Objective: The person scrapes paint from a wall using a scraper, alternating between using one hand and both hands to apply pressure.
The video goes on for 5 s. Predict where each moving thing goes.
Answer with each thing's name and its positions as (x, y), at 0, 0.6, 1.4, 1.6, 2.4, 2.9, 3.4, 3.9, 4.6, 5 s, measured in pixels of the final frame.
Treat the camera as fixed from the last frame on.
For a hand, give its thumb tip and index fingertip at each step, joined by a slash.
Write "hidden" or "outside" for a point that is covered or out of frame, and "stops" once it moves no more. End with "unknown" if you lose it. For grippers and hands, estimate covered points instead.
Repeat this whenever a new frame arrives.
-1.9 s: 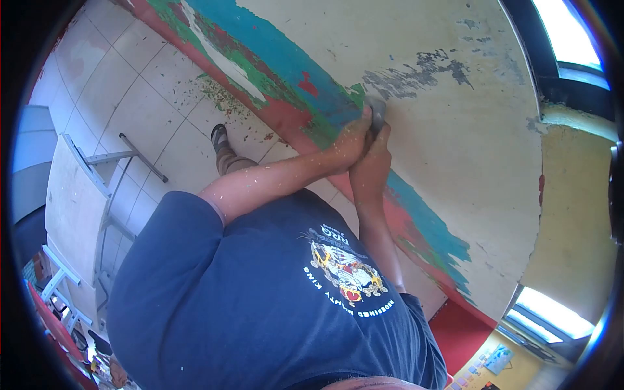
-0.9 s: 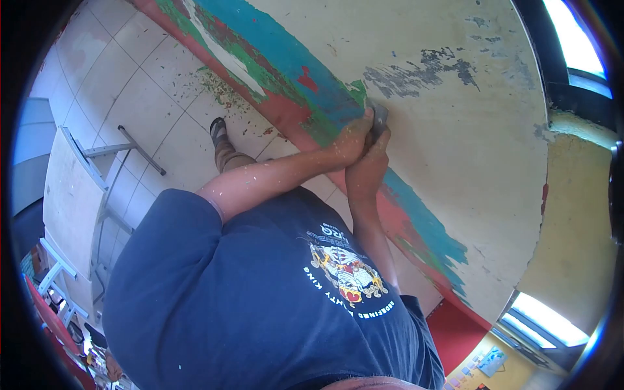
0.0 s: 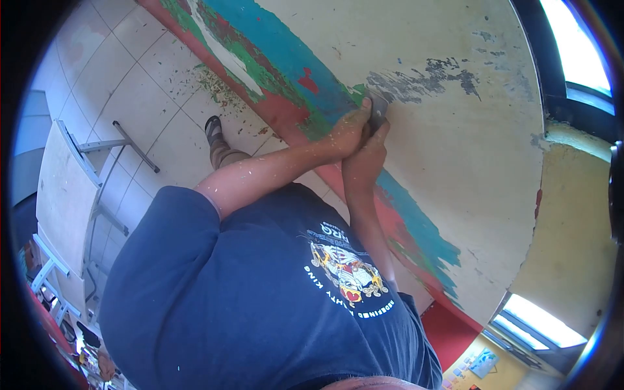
metal paint scraper with pale handle: (377, 115) (372, 112) (379, 119) (380, 115) (371, 123) (341, 134) (314, 86) (353, 79) (285, 64) (299, 86)
left hand: (365, 99)/(379, 129) (360, 96)/(374, 126) (366, 98)/(375, 130) (369, 98)/(375, 131) (361, 99)/(375, 119) (348, 118)/(344, 119) (337, 82)/(325, 69) (354, 78)/(337, 65) (364, 89)/(349, 73) (343, 82)/(323, 73)
right hand: (359, 125)/(375, 118) (353, 122)/(368, 116) (362, 125)/(375, 120) (364, 123)/(377, 117) (365, 126)/(377, 117) (344, 128)/(334, 123) (339, 87)/(332, 76) (345, 78)/(350, 62) (354, 81)/(355, 59) (319, 92)/(317, 75)

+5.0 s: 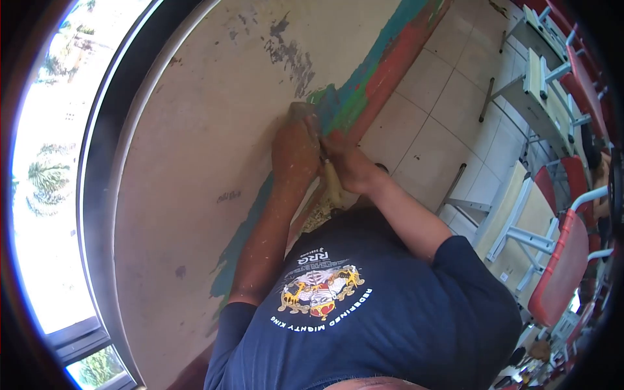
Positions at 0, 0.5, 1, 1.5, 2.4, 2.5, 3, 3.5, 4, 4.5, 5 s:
metal paint scraper with pale handle: (323, 154) (344, 118) (325, 91) (325, 118) (334, 144) (334, 147) (339, 132) (344, 119) (341, 107) (345, 101) (346, 103)
left hand: (310, 121)/(305, 138) (319, 125)/(335, 127) (334, 82)/(341, 75) (350, 164)/(342, 159) (287, 133)/(243, 118) unknown
right hand: (324, 137)/(308, 141) (365, 123)/(367, 107) (371, 120)/(373, 108) (367, 103)/(369, 98) (370, 130)/(376, 116) (364, 130)/(371, 118) (360, 109)/(369, 108) (364, 85)/(370, 90) (368, 72)/(378, 83) (364, 65)/(369, 77) (369, 59)/(376, 73)

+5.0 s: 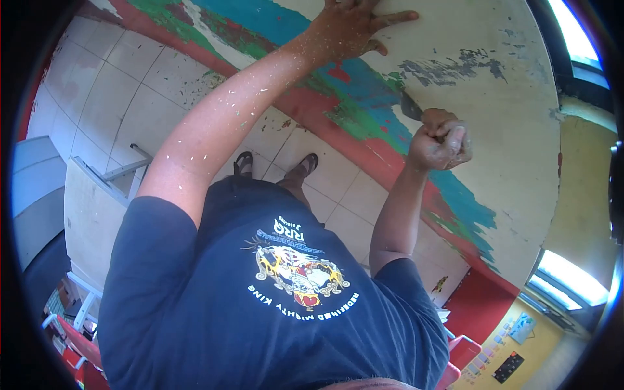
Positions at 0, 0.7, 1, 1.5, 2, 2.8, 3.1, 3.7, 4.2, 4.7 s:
metal paint scraper with pale handle: (414, 111) (430, 115) (417, 113) (400, 152) (372, 157) (376, 103) (381, 110) (383, 114) (394, 127) (404, 132)
right hand: (463, 143)/(444, 147) (469, 149)/(447, 147) (461, 137)/(442, 143) (454, 190)/(440, 188) (369, 166)/(360, 164) (376, 106)/(371, 108) (382, 114)/(384, 117) (385, 116)/(386, 123) (399, 132)/(402, 137) (405, 134)/(409, 141)

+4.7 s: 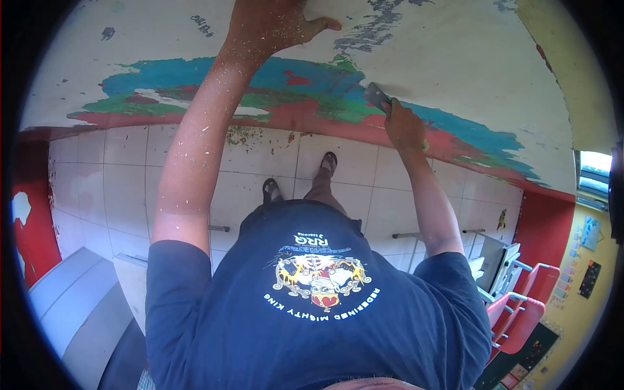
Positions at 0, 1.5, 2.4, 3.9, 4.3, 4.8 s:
metal paint scraper with pale handle: (382, 101) (362, 93) (382, 83) (363, 81) (333, 106) (318, 130)
left hand: (335, 23)/outside (330, 23)/outside (326, 23)/outside (320, 25)/outside (324, 24)/outside (321, 53)/(332, 17)
right hand: (383, 103)/(392, 107) (370, 99)/(374, 96) (389, 88)/(395, 89) (365, 81)/(377, 87) (335, 108)/(346, 105) (328, 121)/(320, 117)

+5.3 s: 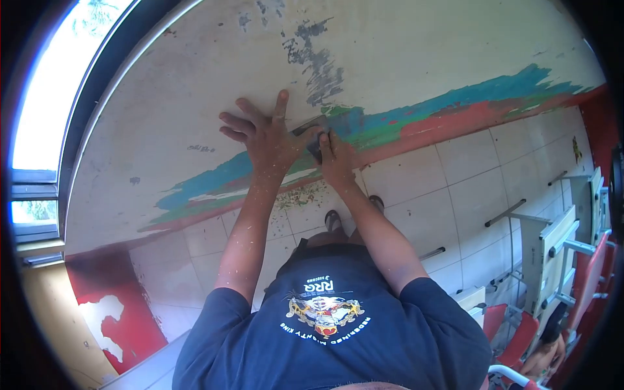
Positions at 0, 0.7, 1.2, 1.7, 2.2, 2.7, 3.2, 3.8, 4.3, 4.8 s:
metal paint scraper with pale handle: (317, 144) (314, 144) (316, 142) (318, 141) (328, 145) (327, 145) (335, 148) (335, 141) (339, 139) (340, 138)
left hand: (318, 130)/(286, 90) (319, 128)/(287, 89) (318, 126)/(288, 89) (319, 127)/(288, 89) (318, 158)/(307, 151) (318, 124)/(325, 124) (315, 126)/(324, 123) (324, 128)/(334, 129) (326, 127)/(339, 127) (328, 126)/(340, 125)
right hand: (323, 131)/(317, 139) (322, 130)/(314, 132) (323, 129)/(315, 134) (325, 132)/(322, 138) (335, 136)/(333, 142) (328, 132)/(329, 132) (342, 157)/(343, 166) (341, 153)/(341, 155) (342, 151)/(345, 156) (343, 149)/(344, 155)

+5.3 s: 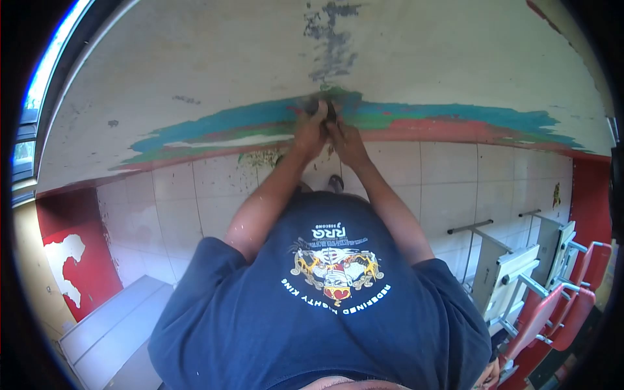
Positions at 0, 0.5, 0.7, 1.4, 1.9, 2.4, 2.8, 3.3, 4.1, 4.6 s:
right hand: (329, 123)/(325, 130) (324, 126)/(322, 130) (324, 123)/(319, 133) (322, 120)/(319, 127) (323, 122)/(320, 126) (324, 118)/(319, 123) (324, 127)/(324, 143) (326, 126)/(321, 128) stops

